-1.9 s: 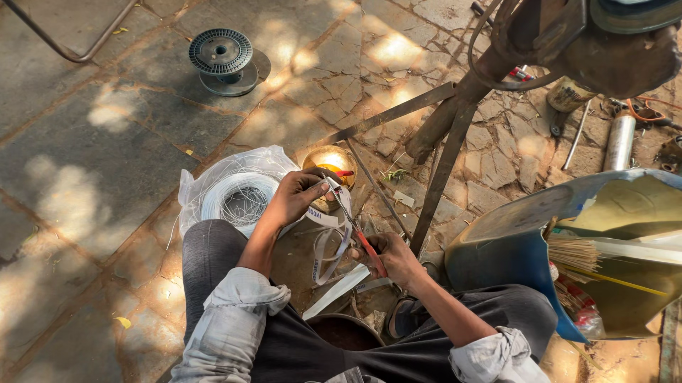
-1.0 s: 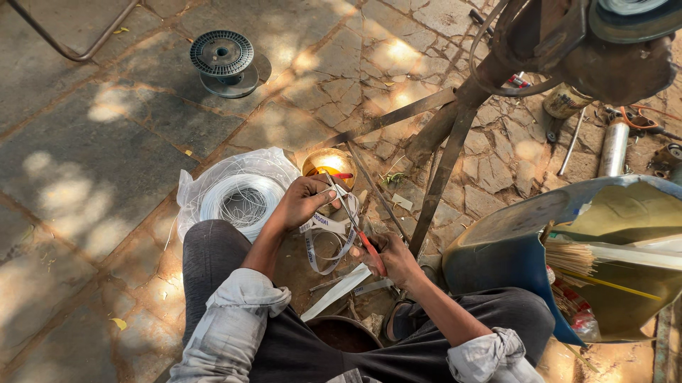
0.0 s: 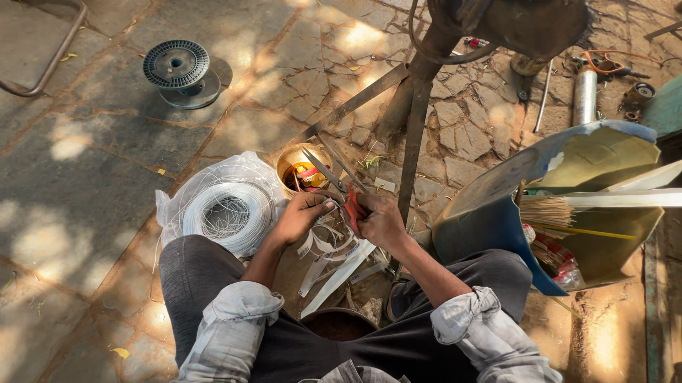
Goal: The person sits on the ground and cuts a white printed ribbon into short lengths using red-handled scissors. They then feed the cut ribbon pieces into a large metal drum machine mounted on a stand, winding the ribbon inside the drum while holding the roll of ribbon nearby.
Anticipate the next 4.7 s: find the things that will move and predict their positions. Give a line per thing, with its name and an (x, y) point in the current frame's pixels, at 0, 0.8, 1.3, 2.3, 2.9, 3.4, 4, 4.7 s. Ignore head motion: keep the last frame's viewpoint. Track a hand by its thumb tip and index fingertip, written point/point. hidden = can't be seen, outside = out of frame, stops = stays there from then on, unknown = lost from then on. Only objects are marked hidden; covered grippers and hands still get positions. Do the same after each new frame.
red-handled scissors: (345, 194) (422, 136) (403, 108) (369, 148) (366, 143) (369, 145) (362, 156) (340, 175)
long white printed ribbon: (328, 250) (372, 189) (364, 161) (336, 206) (334, 205) (335, 205) (339, 188) (314, 184)
short white ribbon piece: hidden (291, 247) (296, 215) (308, 239) stops
left hand: (330, 205)/(337, 212) (292, 212)/(288, 215) (285, 206)/(278, 208) (350, 176)/(355, 184) (349, 167)/(349, 184) (352, 165)/(351, 182) (327, 146)/(335, 158) (262, 140)/(267, 141)
right hand: (350, 211)/(360, 217) (411, 153)/(415, 162) (394, 124)/(397, 127) (359, 166)/(359, 169) (356, 160)/(355, 155) (358, 163)/(357, 158) (345, 172)/(348, 162) (333, 194)/(340, 193)

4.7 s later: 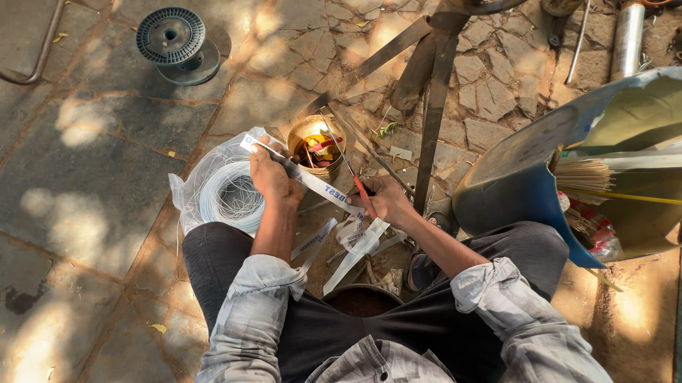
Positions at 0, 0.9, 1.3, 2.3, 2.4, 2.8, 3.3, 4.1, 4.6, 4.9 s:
red-handled scissors: (355, 178) (403, 181) (375, 208) (365, 206) (363, 207) (386, 178) (363, 184) (454, 128) (427, 138) (378, 157)
long white printed ribbon: (325, 191) (379, 192) (337, 176) (349, 194) (348, 198) (356, 213) (366, 214) (425, 188) (404, 179) (363, 202)
short white ribbon piece: hidden hidden hidden hidden hidden hidden (323, 225) (323, 251) (317, 238) (317, 238)
left hand: (257, 143)/(263, 142) (353, 178)/(359, 176) (309, 155)/(318, 159) (331, 174)/(334, 188) (329, 175)/(333, 190) (339, 187)/(344, 199) (351, 189)/(358, 192) (333, 228)/(327, 225) (361, 172)/(358, 171) (364, 182)/(355, 181)
right hand: (349, 202)/(356, 198) (391, 207)/(393, 200) (379, 227)/(380, 222) (366, 232)/(373, 230) (366, 233)/(373, 231) (371, 205)/(386, 208) (372, 197)/(383, 197) (443, 150)/(450, 157) (416, 157)/(416, 161) (370, 179)/(375, 179)

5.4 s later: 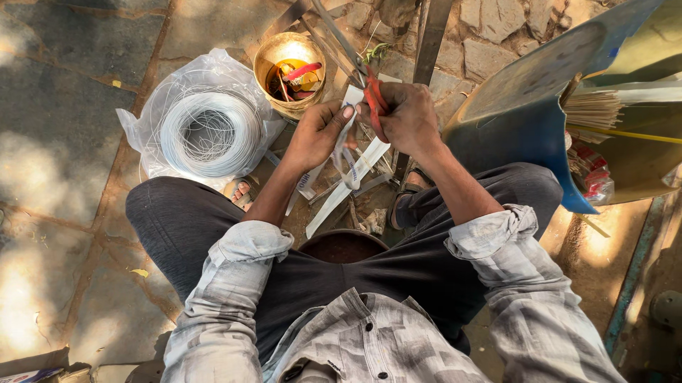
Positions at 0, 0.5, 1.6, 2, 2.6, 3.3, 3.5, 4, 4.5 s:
red-handled scissors: (367, 78) (389, 84) (372, 89) (362, 111) (328, 121) (340, 125) (344, 124) (362, 141) (356, 159)
long white printed ribbon: (343, 144) (356, 148) (349, 162) (341, 167) (314, 152) (301, 143) (303, 140) (361, 169) (294, 112)
left hand: (354, 108)/(361, 123) (366, 124)/(374, 137) (361, 122)/(362, 141) (313, 96)/(328, 107) (241, 74)/(258, 77) (203, 85)/(215, 81) (211, 86)/(198, 76) (365, 175)/(364, 162) (270, 104)/(280, 107)
right hand: (364, 109)/(373, 110) (374, 114)/(375, 106) (363, 122)/(372, 110) (343, 140)/(344, 121) (315, 150)/(320, 145) (332, 158)/(342, 152) (338, 156)/(343, 151) (385, 167)/(376, 158) (367, 197)/(361, 181)

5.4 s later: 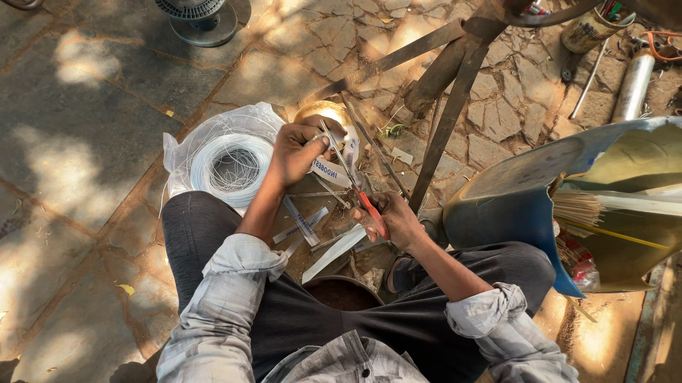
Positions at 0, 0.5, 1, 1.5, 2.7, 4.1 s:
red-handled scissors: (359, 193) (395, 160) (414, 150) (460, 139) (434, 143) (350, 183)
long white printed ribbon: (334, 165) (345, 190) (391, 208) (431, 176) (375, 212) (321, 194)
short white ribbon piece: hidden hidden (332, 191) (312, 217) hidden (310, 223)
left hand: (329, 141)/(331, 156) (343, 162)/(346, 176) (328, 175)/(333, 181) (320, 209)/(310, 205) (361, 164)/(363, 163) (257, 136)/(270, 137)
right hand: (353, 214)/(364, 220) (376, 181)/(384, 183) (404, 163)/(407, 178) (440, 154)/(443, 157) (408, 158)/(409, 152) (342, 211)/(344, 202)

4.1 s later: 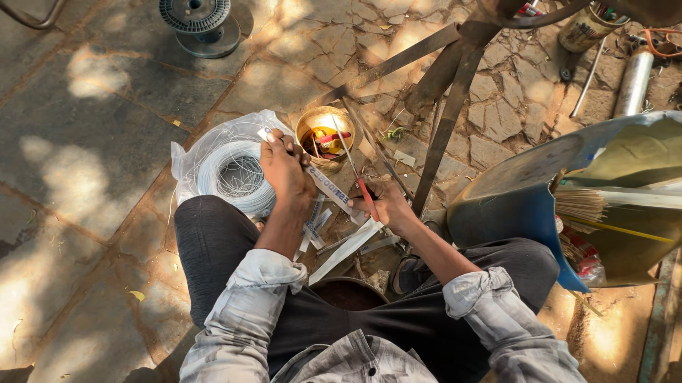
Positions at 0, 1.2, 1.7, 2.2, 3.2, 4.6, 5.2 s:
red-handled scissors: (358, 179) (414, 173) (375, 195) (377, 196) (593, 235) hidden hidden
long white printed ribbon: (330, 189) (380, 180) (338, 172) (365, 193) (519, 246) hidden hidden
bunch of white printed ribbon pieces: hidden hidden hidden hidden (338, 235) (211, 264) (194, 160)
left hand: (269, 135)/(281, 136) (359, 165)/(360, 175) (328, 148)/(332, 162) (339, 152)/(337, 169) (334, 227)/(346, 236) (222, 227)/(240, 230) (193, 103)/(211, 118)
right hand: (350, 205)/(352, 197) (407, 205)/(403, 195) (377, 222)/(381, 216) (375, 224)/(383, 221) (595, 232)/(586, 238) (463, 365)/(463, 370) (252, 225)/(261, 221)

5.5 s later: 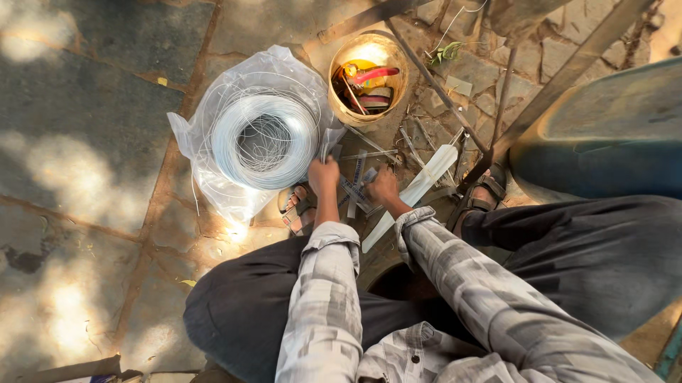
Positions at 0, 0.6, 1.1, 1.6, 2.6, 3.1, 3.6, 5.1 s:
bunch of white printed ribbon pieces: (328, 147) (336, 151) (332, 159) (369, 179) (486, 185) (470, 167) (466, 182) (481, 188)
left hand: (332, 146)/(325, 154) (345, 156)/(323, 149) (321, 161)/(320, 165) (361, 148)/(361, 160) (473, 137)/(469, 143) (485, 151)/(475, 153) (467, 159)/(466, 155) (492, 160)/(479, 164)
right hand: (357, 178)/(375, 158) (363, 153)/(370, 150) (341, 156)/(351, 146) (365, 166)/(365, 164) (523, 169)/(515, 159) (524, 165)/(528, 159) (522, 183)/(524, 171) (529, 181)/(532, 173)

